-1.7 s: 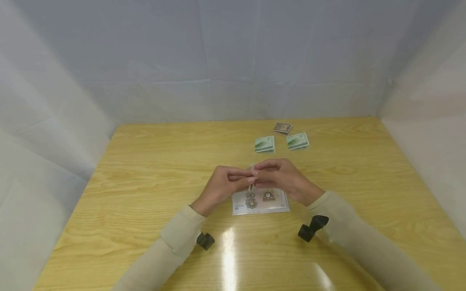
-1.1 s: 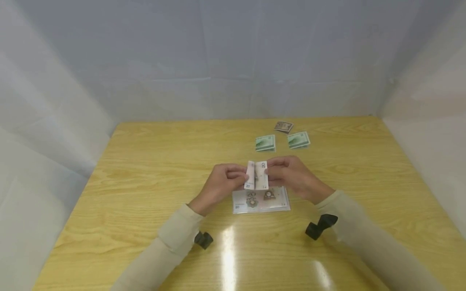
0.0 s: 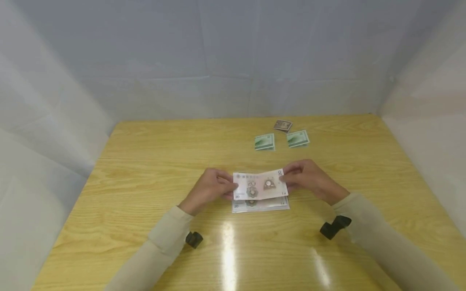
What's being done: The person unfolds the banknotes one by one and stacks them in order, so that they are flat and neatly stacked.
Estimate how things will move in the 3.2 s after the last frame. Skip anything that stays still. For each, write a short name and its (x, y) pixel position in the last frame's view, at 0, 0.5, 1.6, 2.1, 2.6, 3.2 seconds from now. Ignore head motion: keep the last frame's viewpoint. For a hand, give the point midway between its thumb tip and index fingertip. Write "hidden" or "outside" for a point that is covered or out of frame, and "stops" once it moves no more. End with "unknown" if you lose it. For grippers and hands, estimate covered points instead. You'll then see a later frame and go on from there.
pink 20 banknote: (260, 185) (259, 192) (259, 196) stops
left hand: (230, 184) (230, 190) (228, 197) (228, 195) (228, 188) (228, 188)
right hand: (273, 176) (273, 185) (273, 188) (276, 182) (295, 159) (299, 146)

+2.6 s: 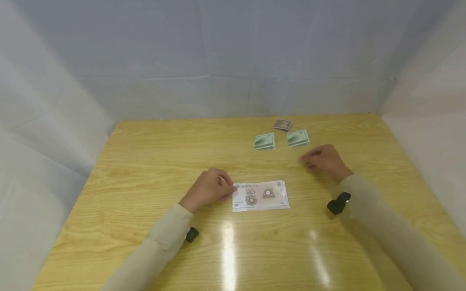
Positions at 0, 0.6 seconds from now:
right hand: (295, 158) (299, 146)

